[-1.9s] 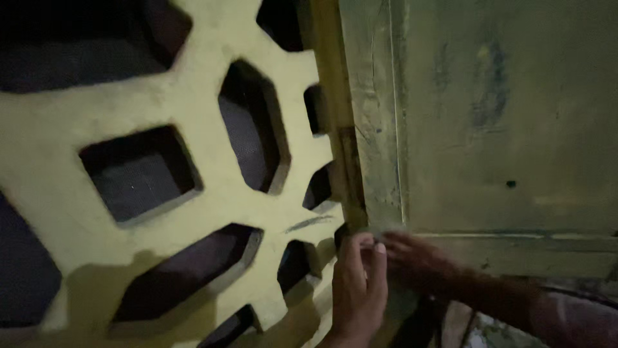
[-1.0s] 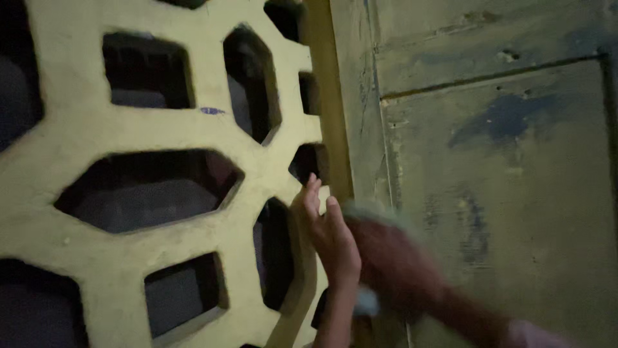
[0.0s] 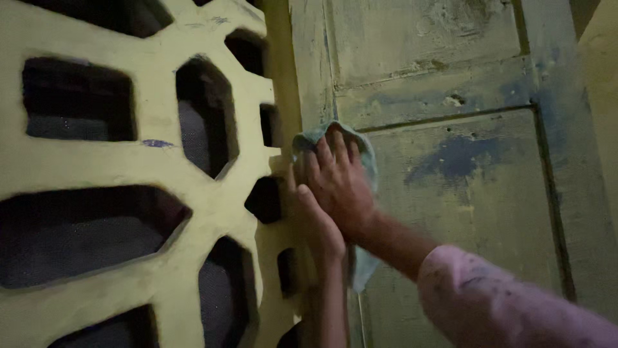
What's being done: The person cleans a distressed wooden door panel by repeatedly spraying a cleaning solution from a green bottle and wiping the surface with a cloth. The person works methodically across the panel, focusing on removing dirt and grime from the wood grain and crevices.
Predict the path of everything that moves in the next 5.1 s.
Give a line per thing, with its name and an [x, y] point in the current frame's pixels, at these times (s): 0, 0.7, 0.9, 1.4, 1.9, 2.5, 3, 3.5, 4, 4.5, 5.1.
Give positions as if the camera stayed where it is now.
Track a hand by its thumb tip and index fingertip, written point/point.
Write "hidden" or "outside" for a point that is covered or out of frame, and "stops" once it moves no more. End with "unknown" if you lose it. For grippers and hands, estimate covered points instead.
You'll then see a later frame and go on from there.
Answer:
light blue cloth: [338, 179] [410, 170] [500, 173] [421, 200] [428, 253] [463, 253] [462, 235] [483, 266] [493, 220] [526, 193] [557, 218]
left hand: [301, 186]/[295, 165] [351, 186]/[328, 162] [351, 191]/[329, 162] [358, 187]/[322, 157] [426, 232]/[403, 204] [518, 259]/[519, 221] [503, 232]/[472, 204] [480, 256]/[447, 225] [492, 214]/[469, 179] [561, 235]/[545, 197] [593, 251]/[554, 209]
right hand: [307, 189]/[314, 148] [400, 187]/[395, 140] [476, 179]/[485, 128] [392, 201]/[411, 171] [424, 235]/[407, 213] [566, 199]/outside [568, 213]/outside [572, 214]/outside [577, 222]/outside [594, 238]/outside [584, 250]/[608, 212]

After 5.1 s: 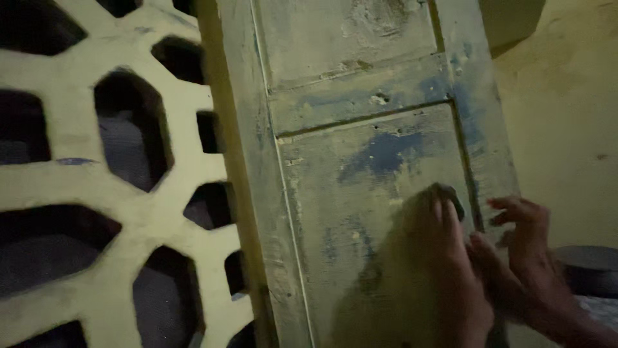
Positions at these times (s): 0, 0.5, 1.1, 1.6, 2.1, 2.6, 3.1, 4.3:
light blue cloth: [449, 208] [512, 139] [457, 149] [464, 178] [461, 195] [411, 323] [423, 331] outside
left hand: [475, 236]/[448, 200] [433, 210]/[419, 178] [405, 231]/[393, 173] [425, 258]/[396, 174] [420, 251]/[392, 177] [409, 227]/[375, 183] [405, 249]/[371, 202] [408, 294]/[375, 210]
right hand: [476, 235]/[495, 200] [488, 181]/[499, 144] [433, 200]/[449, 154] [463, 243]/[453, 202] [471, 236]/[457, 200] [418, 332]/[391, 313] [428, 343]/[410, 331] outside

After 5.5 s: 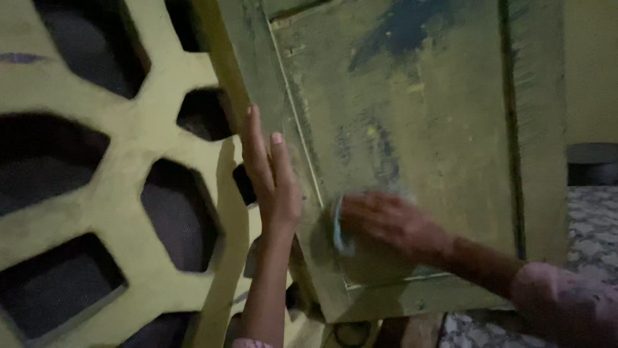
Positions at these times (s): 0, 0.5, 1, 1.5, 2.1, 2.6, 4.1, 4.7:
light blue cloth: [355, 222] [321, 202] [320, 230] [344, 236] [356, 247] [369, 269] [401, 263] [453, 249]
left hand: [276, 134]/[253, 104] [269, 134]/[238, 111] [274, 148]/[234, 134] [287, 159]/[252, 135] [282, 164]/[247, 145] [310, 173]/[274, 143] [424, 211]/[441, 179] [425, 219]/[439, 182]
right hand: [370, 238]/[345, 216] [341, 231]/[318, 208] [339, 248]/[312, 234] [351, 264]/[324, 256] [366, 266]/[345, 269] [384, 290]/[356, 288] [388, 296]/[367, 283] [462, 281]/[441, 251]

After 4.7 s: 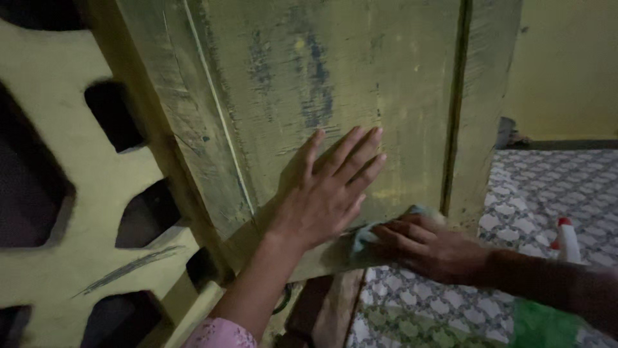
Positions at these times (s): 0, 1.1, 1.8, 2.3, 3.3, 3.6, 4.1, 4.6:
light blue cloth: [386, 235] [437, 242] [427, 246] [457, 124] outside [596, 269] outside outside
green spray bottle: [548, 314] [548, 314] [548, 314] [548, 314] [548, 314] [548, 314] outside outside
left hand: [360, 199]/[381, 153] [359, 199]/[384, 153] [360, 197]/[384, 152] [364, 196]/[389, 152] outside [584, 242]/[597, 233] outside outside
right hand: [393, 271]/[373, 237] [443, 265]/[432, 246] [443, 267]/[426, 253] [439, 190]/[439, 136] outside outside outside outside

